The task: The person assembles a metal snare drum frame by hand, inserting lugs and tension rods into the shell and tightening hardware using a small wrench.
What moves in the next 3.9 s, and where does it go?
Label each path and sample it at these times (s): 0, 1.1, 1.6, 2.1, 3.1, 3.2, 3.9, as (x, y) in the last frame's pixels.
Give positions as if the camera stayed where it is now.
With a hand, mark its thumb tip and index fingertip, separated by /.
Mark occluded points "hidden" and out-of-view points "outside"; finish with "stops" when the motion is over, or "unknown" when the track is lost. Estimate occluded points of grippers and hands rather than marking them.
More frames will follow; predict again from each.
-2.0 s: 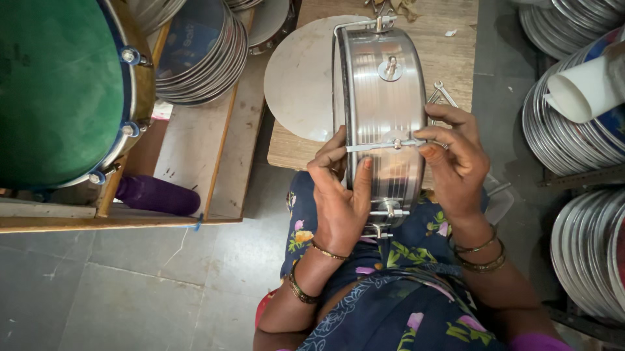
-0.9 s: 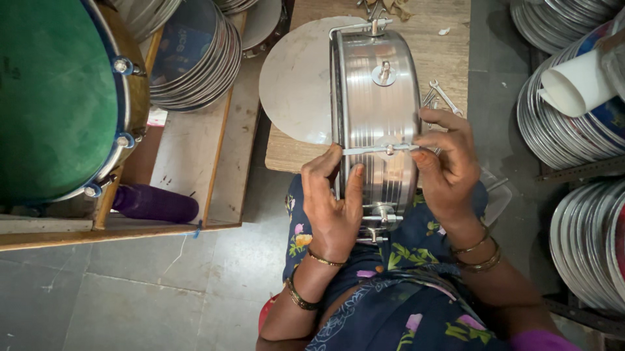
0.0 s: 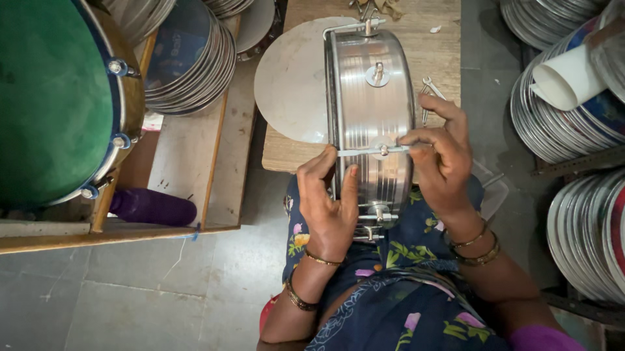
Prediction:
left hand: (352, 168)/(333, 151) (354, 170)/(335, 154) (357, 171)/(339, 153) (361, 173)/(344, 154) (358, 171)/(340, 153) (352, 168)/(339, 151) (384, 82)/(368, 53)
right hand: (408, 143)/(405, 139) (405, 171)/(415, 140) (408, 165)/(419, 146) (399, 160)/(411, 149) (394, 162)/(404, 147) (392, 161)/(403, 148) (410, 160)/(414, 131)

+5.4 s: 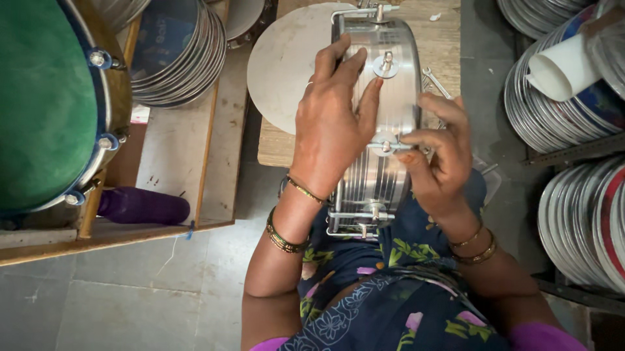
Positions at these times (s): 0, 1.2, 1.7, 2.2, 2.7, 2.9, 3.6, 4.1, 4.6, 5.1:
right hand: (395, 153)/(406, 138) (398, 159)/(408, 144) (395, 153)/(403, 140) (395, 163)/(405, 148) (399, 154)/(403, 140) (431, 180)/(406, 148) (446, 177)/(400, 138) (438, 182)/(402, 140) (427, 182)/(398, 149) (423, 186)/(397, 149)

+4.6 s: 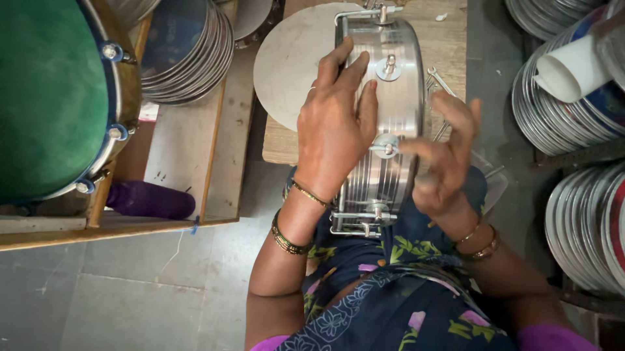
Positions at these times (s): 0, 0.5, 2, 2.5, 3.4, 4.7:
hooked metal tension rod: (378, 148) (380, 148) (382, 149) (382, 150) (384, 152) (396, 133)
small metal nut: (396, 148) (398, 149) (402, 149) (400, 151) (402, 153) (413, 132)
left hand: (371, 87)/(363, 58) (373, 89)/(366, 59) (374, 87)/(368, 58) (374, 88)/(367, 59) (377, 90)/(372, 58) (384, 74)/(371, 47)
right hand: (431, 180)/(403, 148) (427, 184)/(401, 149) (400, 156)/(408, 141) (396, 161)/(406, 148) (399, 154)/(406, 148) (406, 137)/(415, 125)

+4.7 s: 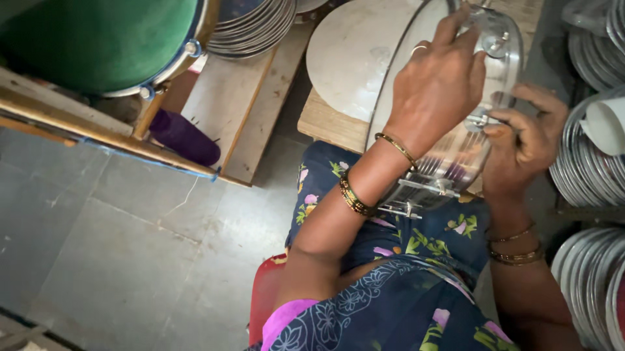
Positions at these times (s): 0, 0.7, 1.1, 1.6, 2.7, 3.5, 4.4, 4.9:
steel snare drum shell: (451, 109) (471, 113) (475, 111) (485, 102) (498, 86) (494, 93) (486, 104) (487, 106)
hooked metal tension rod: (473, 119) (476, 125) (464, 133) (464, 142) (476, 147) (471, 148) (460, 160) (461, 160)
small metal nut: (490, 121) (492, 128) (481, 137) (479, 146) (488, 153) (487, 153) (478, 165) (478, 165)
hooked metal tension rod: hidden hidden hidden hidden hidden hidden (592, 20) (518, 55)
left hand: (480, 58)/(475, 30) (481, 66)/(482, 36) (476, 73)/(485, 42) (486, 75)/(491, 42) (469, 92)/(471, 63) (460, 91)/(479, 62) (469, 91)/(452, 54) (467, 91)/(454, 55)
right hand: (484, 123)/(492, 116) (479, 130)/(492, 123) (476, 137)/(486, 132) (474, 143)/(483, 139) (559, 118)/(561, 110) (473, 131)/(468, 122) (607, 6)/outside (493, 44)/(491, 17)

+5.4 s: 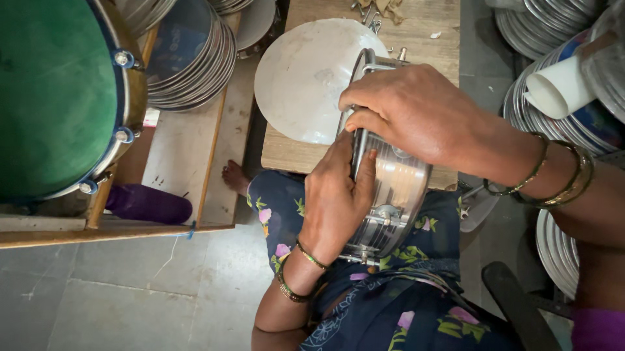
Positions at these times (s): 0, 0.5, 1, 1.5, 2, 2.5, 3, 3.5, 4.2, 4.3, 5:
steel snare drum shell: (387, 161) (387, 159) (375, 143) (380, 141) (384, 147) (383, 148) (387, 149) (386, 152) (391, 153) stops
hooked metal tension rod: (377, 219) (377, 216) (369, 200) (363, 199) (368, 201) (376, 200) (382, 204) (383, 207) stops
small metal nut: (394, 222) (394, 219) (385, 201) (379, 201) (386, 203) (393, 201) (399, 205) (401, 208) stops
hooked metal tension rod: (369, 132) (377, 134) (366, 119) (357, 117) (367, 121) (373, 118) (380, 121) (382, 123) (388, 126) stops
left hand: (370, 152)/(354, 128) (366, 149)/(332, 110) (347, 138)/(326, 100) (342, 136)/(318, 101) (351, 138)/(328, 102) (353, 136)/(327, 101) (360, 141)/(332, 104) (363, 143)/(334, 105) (367, 145)/(340, 105) stops
right hand: (349, 129)/(351, 109) (356, 124)/(344, 108) (446, 74)/(448, 59) (418, 137)/(414, 128) (413, 133)/(413, 128) (425, 134)/(429, 116) (421, 133)/(427, 115) (421, 130)/(424, 118) (424, 136)/(428, 123) (424, 136)/(431, 126) (429, 137)/(438, 124)

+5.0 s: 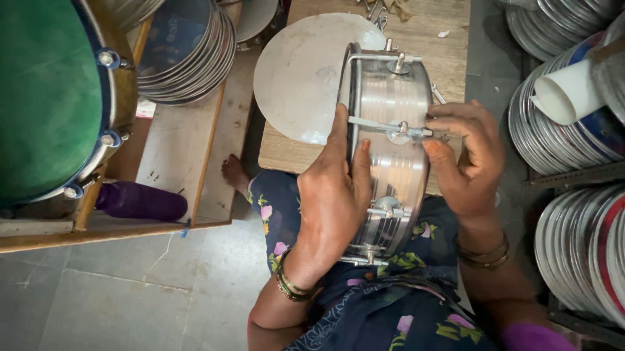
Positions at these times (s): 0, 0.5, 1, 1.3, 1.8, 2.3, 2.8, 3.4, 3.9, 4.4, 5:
small metal nut: (398, 213) (399, 214) (399, 213) (399, 213) (401, 215) (400, 215) (404, 219) (400, 222) (399, 223) (395, 222) (390, 223)
hooked metal tension rod: (385, 126) (385, 125) (385, 124) (384, 125) (387, 127) (385, 127) (392, 132) (392, 135) (391, 137) (385, 137) (376, 137)
small metal nut: (427, 133) (428, 129) (426, 129) (422, 128) (426, 132) (423, 131) (427, 137) (425, 141) (423, 143) (414, 141) (404, 140)
left hand: (361, 143)/(334, 103) (362, 145)/(337, 108) (363, 143)/(336, 107) (362, 144)/(336, 107) (363, 147)/(339, 109) (363, 148)/(337, 110) (370, 150)/(346, 111) (367, 152)/(344, 114) (366, 155)/(344, 116) (360, 155)/(336, 116) (352, 155)/(327, 117)
right hand: (425, 140)/(434, 127) (428, 129)/(430, 123) (430, 133)/(431, 119) (424, 127)/(423, 124) (423, 138)/(427, 123) (423, 137)/(428, 128) (432, 114)/(459, 75) (431, 132)/(509, 63) (439, 139)/(442, 119) (454, 160)/(435, 132) (474, 187)/(430, 129)

